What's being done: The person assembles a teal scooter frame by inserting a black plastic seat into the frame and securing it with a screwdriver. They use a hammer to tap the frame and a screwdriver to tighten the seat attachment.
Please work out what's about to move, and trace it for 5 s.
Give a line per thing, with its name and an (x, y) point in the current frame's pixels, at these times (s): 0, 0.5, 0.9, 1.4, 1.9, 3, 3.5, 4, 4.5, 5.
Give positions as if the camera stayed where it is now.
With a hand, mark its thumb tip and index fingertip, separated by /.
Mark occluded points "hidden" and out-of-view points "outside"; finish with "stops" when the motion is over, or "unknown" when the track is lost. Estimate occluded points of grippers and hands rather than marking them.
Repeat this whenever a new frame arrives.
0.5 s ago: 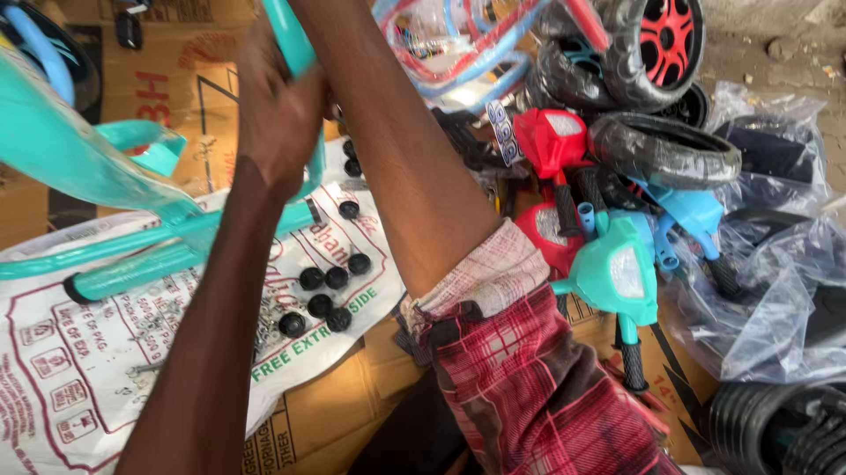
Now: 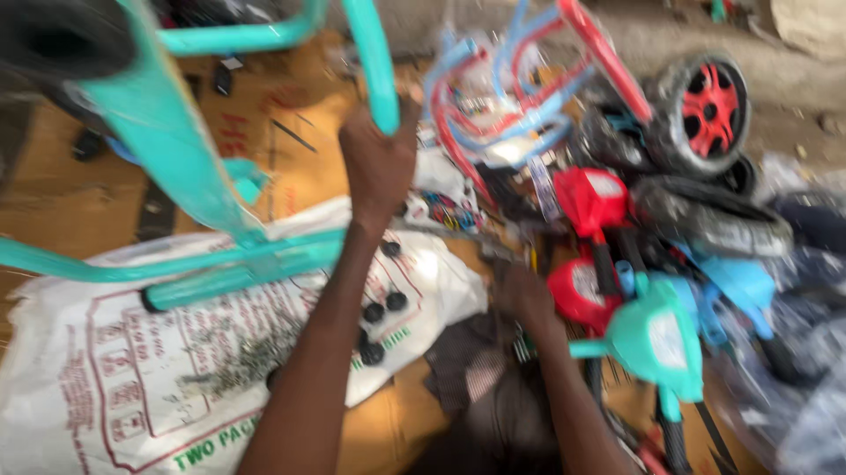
teal scooter frame: (205, 178) (207, 158) (205, 158) (207, 163) (207, 153) (205, 146) (191, 132) (201, 152) (179, 142) (243, 172)
black-handled hammer: (509, 290) (513, 260) outside outside (374, 14) outside (385, 74) (504, 221) (487, 279) (486, 287)
left hand: (413, 95)/(399, 131) (414, 89)/(408, 118) (422, 104)/(412, 137) (421, 96)/(413, 131) (414, 81)/(409, 118) (413, 88)/(404, 118) (389, 63)/(374, 64) (407, 85)/(398, 98) (388, 56)/(359, 36) outside
right hand: (480, 280)/(498, 266) (504, 252)/(506, 251) (447, 0)/outside (415, 73)/(414, 17) (432, 47)/(432, 30) outside (431, 114)/(419, 89) (495, 257)/(517, 234) (482, 289)/(498, 273) (474, 262)/(463, 245)

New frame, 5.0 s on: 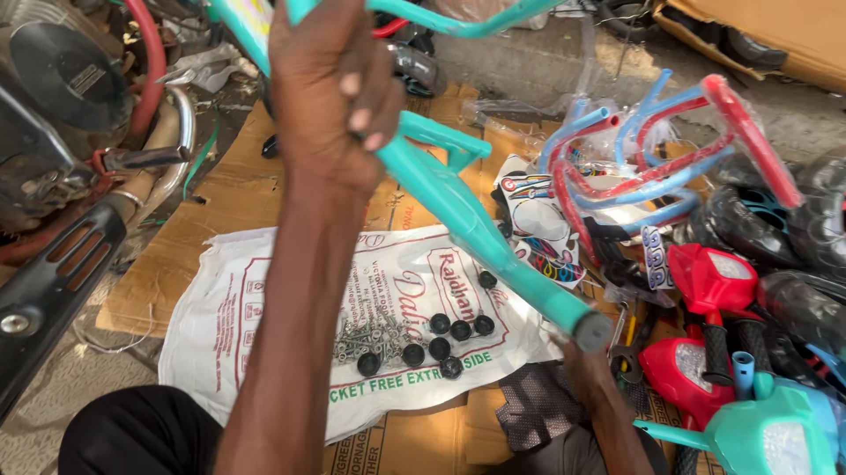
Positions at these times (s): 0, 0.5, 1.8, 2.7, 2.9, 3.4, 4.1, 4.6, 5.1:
teal scooter frame: (423, 178) (493, 230) (402, 268) (399, 273) (399, 271) (399, 266) (397, 267) (390, 262) (386, 261)
left hand: outside/(339, 13) (341, 139)/(366, 142) (368, 351)/(360, 339) (407, 374)/(385, 371) (407, 374)/(382, 369) (418, 380)/(401, 324) (416, 370)/(399, 315) stops
right hand: (569, 310)/(558, 294) (617, 374)/(589, 349) (427, 374)/(416, 423) (423, 375)/(412, 422) (421, 375)/(411, 424) (445, 393)/(443, 412) (454, 306)/(456, 322) (398, 161)/(427, 178) (395, 193)/(418, 191)

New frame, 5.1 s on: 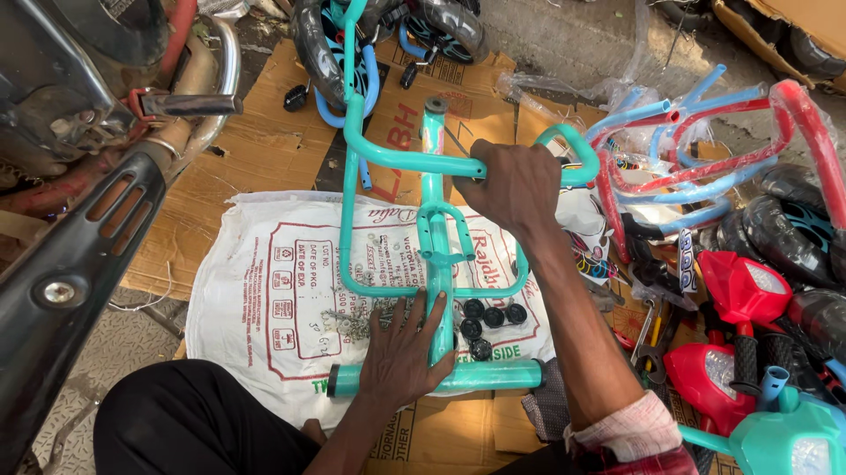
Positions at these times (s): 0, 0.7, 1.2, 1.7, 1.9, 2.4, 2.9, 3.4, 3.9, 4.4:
teal scooter frame: (436, 244) (448, 239) (434, 251) (436, 251) (440, 251) (445, 257) (447, 257) (450, 255) (445, 254) (439, 255)
left hand: (455, 354)/(438, 295) (456, 366)/(443, 303) (454, 355)/(435, 292) (452, 355)/(436, 295) (447, 357)/(434, 295) (444, 350)/(421, 332) (446, 351)/(423, 339) (444, 350)/(416, 340) (430, 350)/(407, 348) (411, 355)/(388, 355)
right hand: (461, 174)/(485, 174) (492, 209)/(514, 212) (469, 162)/(477, 158) (429, 269)/(455, 221) (438, 359)/(451, 321) (438, 369)/(447, 337) (440, 370)/(448, 338) (497, 353)/(492, 330) (807, 410)/(826, 399) outside

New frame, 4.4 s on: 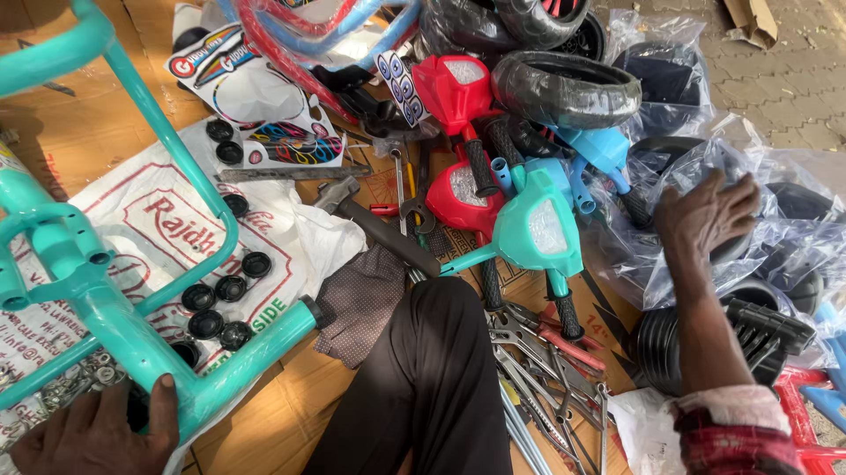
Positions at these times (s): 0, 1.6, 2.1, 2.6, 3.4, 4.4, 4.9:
teal scooter frame: (69, 264) (74, 261) (41, 265) (1, 288) outside stops
black seat in clear plastic bag: (701, 211) (788, 243) hidden hidden (211, 343) (187, 411) (227, 376)
left hand: (158, 387)/(123, 413) (158, 380)/(126, 392) (147, 372)/(123, 380) (129, 370)/(71, 341) outside outside outside
right hand: (675, 190)/(708, 180) (797, 172)/(800, 181) unknown

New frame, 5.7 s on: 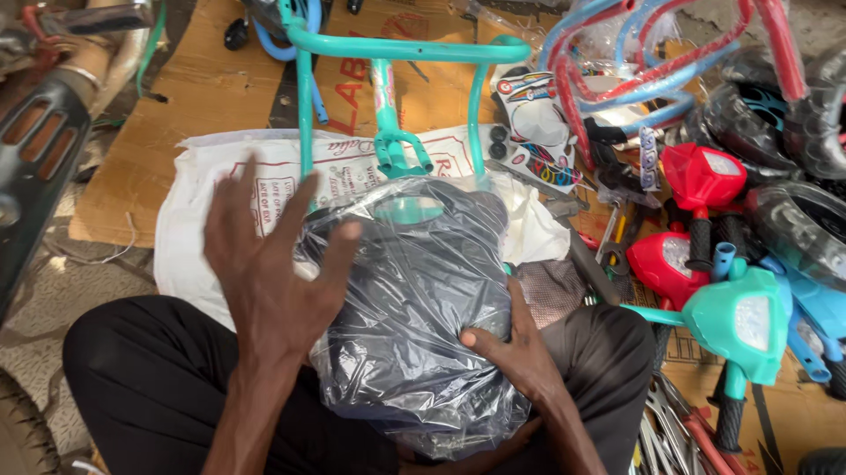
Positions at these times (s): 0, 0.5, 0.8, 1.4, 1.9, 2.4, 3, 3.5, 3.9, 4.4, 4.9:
black seat in clear plastic bag: (412, 310) (412, 307) (408, 304) (421, 292) (420, 297) (418, 310) (421, 318) (421, 323) (416, 329) (414, 319) (414, 320)
long flat metal blade: (539, 186) (539, 186) (539, 186) (510, 178) (626, 107) (442, 187) (459, 179) (491, 187) (522, 221) (577, 281) (538, 209)
left hand: (349, 239)/(303, 192) (377, 257)/(343, 227) (364, 264)/(371, 257) (377, 258)/(379, 258) (378, 257)/(375, 258) (365, 252)/(319, 245) (367, 186)/(343, 218) (398, 311)/(431, 229) (390, 308)/(435, 222) (376, 311)/(424, 228) (372, 305)/(420, 226)
right hand: (463, 340)/(511, 282) (472, 350)/(506, 292) (469, 356)/(502, 292) (520, 188)/(527, 174) (593, 127)/(599, 123) (431, 207)/(439, 180) (452, 190)/(466, 203) (461, 186)/(463, 183) (464, 277)/(445, 224) (465, 287)/(433, 246) (416, 263)/(382, 243)

